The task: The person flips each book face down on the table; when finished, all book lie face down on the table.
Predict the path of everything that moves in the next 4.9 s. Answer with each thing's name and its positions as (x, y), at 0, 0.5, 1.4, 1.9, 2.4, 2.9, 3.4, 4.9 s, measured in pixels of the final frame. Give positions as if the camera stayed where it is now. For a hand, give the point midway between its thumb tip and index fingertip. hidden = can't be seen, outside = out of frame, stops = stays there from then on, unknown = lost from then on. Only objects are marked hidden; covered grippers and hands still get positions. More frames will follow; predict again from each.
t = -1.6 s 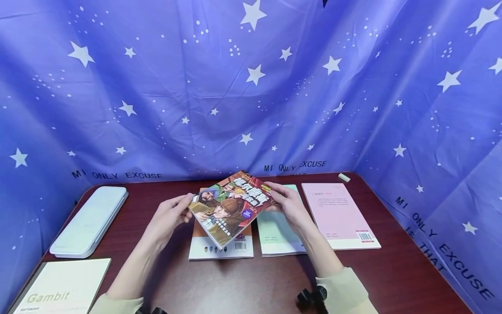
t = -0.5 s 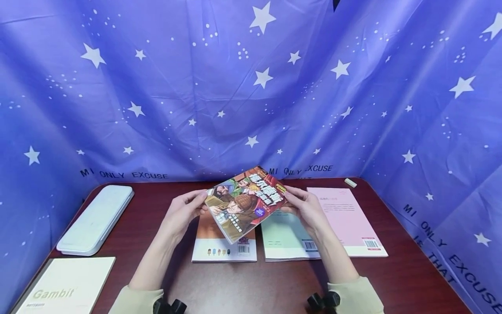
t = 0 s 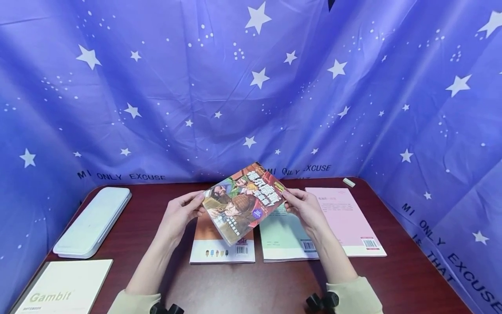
illustrated book with a green back cover: (244, 202) (244, 200) (245, 193) (246, 186) (247, 187) (248, 192) (248, 193) (247, 197)
right hand: (286, 194) (285, 193) (288, 188) (291, 185) stops

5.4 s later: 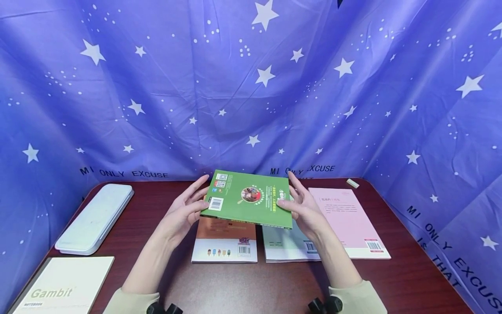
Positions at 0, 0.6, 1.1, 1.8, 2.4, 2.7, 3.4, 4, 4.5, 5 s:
illustrated book with a green back cover: (249, 198) (245, 199) (247, 198) (230, 206) (208, 206) (195, 207) (172, 211) (164, 217) (164, 221) (164, 223)
left hand: (210, 190) (206, 188) (207, 190) (196, 193) (177, 202) (171, 206) (154, 211) (145, 225) (145, 230) (144, 232)
right hand: (289, 187) (285, 188) (286, 188) (266, 198) (244, 188) (231, 184) (203, 189) (191, 197) (191, 199) (189, 201)

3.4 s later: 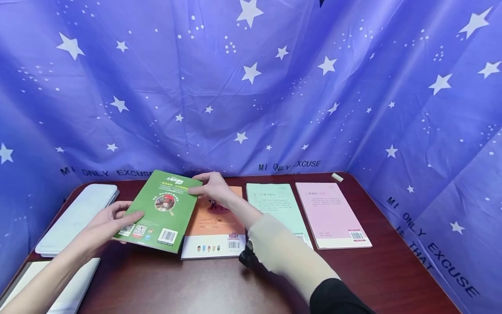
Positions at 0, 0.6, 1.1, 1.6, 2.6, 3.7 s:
illustrated book with a green back cover: (160, 209) (151, 216) (152, 220) stops
left hand: (141, 210) (132, 224) (132, 230) (131, 232) (133, 211) unknown
right hand: (191, 186) (179, 195) (179, 198) (177, 199) (203, 186) unknown

